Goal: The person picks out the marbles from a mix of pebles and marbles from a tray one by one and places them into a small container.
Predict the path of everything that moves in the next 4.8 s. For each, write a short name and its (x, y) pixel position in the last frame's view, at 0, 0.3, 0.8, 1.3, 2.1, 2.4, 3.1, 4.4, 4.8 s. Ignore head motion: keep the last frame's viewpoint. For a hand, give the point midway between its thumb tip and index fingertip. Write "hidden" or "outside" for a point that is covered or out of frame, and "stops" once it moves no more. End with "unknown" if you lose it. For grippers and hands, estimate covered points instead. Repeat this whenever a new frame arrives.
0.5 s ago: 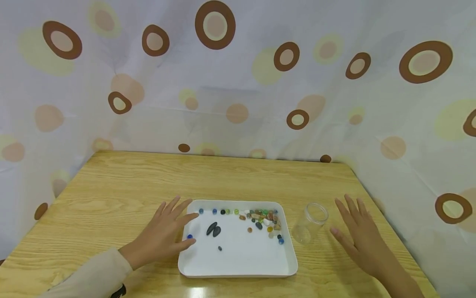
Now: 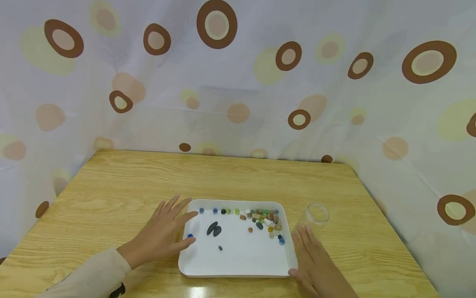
left hand: (204, 223) (205, 223) (204, 222) (205, 224) (208, 230) (206, 233) unknown
right hand: (294, 244) (283, 248) (281, 248) (281, 247) (281, 246) (281, 245) (241, 221) (200, 232) (198, 234)

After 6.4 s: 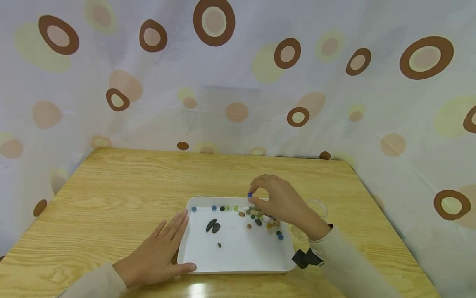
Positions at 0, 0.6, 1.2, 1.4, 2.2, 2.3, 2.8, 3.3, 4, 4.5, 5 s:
dark blue marble: (250, 195) (313, 196) (316, 204) (316, 204) (297, 221) stops
right hand: (254, 197) (314, 198) (318, 207) (317, 206) (318, 206) (318, 205) (320, 202) (299, 218) (280, 235) stops

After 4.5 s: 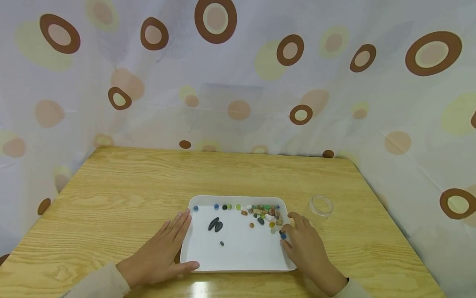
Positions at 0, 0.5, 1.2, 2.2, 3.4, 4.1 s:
light blue marble: (283, 236) (283, 236) (285, 236) (325, 200) (302, 220) hidden
right hand: (287, 233) (286, 232) (288, 231) (326, 199) (328, 196) (249, 188)

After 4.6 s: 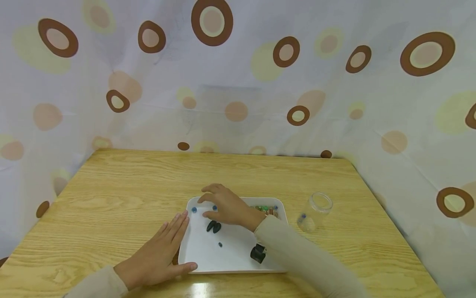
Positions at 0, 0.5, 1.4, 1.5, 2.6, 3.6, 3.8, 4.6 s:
light blue marble: (194, 209) (194, 209) (198, 209) (198, 209) (280, 184) hidden hidden hidden
right hand: (208, 207) (200, 210) (204, 208) (204, 208) (282, 184) (322, 198) stops

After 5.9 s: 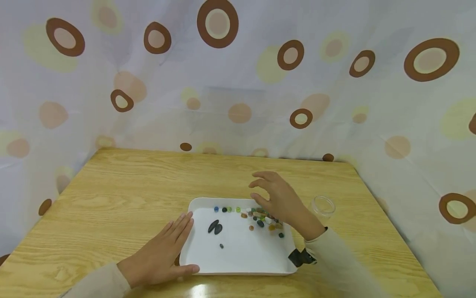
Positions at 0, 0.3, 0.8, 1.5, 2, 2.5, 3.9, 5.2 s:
blue marble: (216, 209) (216, 209) (216, 209) (216, 209) (216, 209) hidden (300, 190) hidden
right hand: (255, 190) (229, 206) (223, 212) (223, 205) (226, 206) (226, 205) (303, 190) (324, 202)

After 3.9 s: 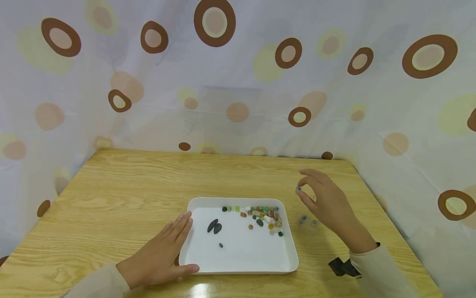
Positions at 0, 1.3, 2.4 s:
right hand: (302, 189) (324, 200) (302, 190)

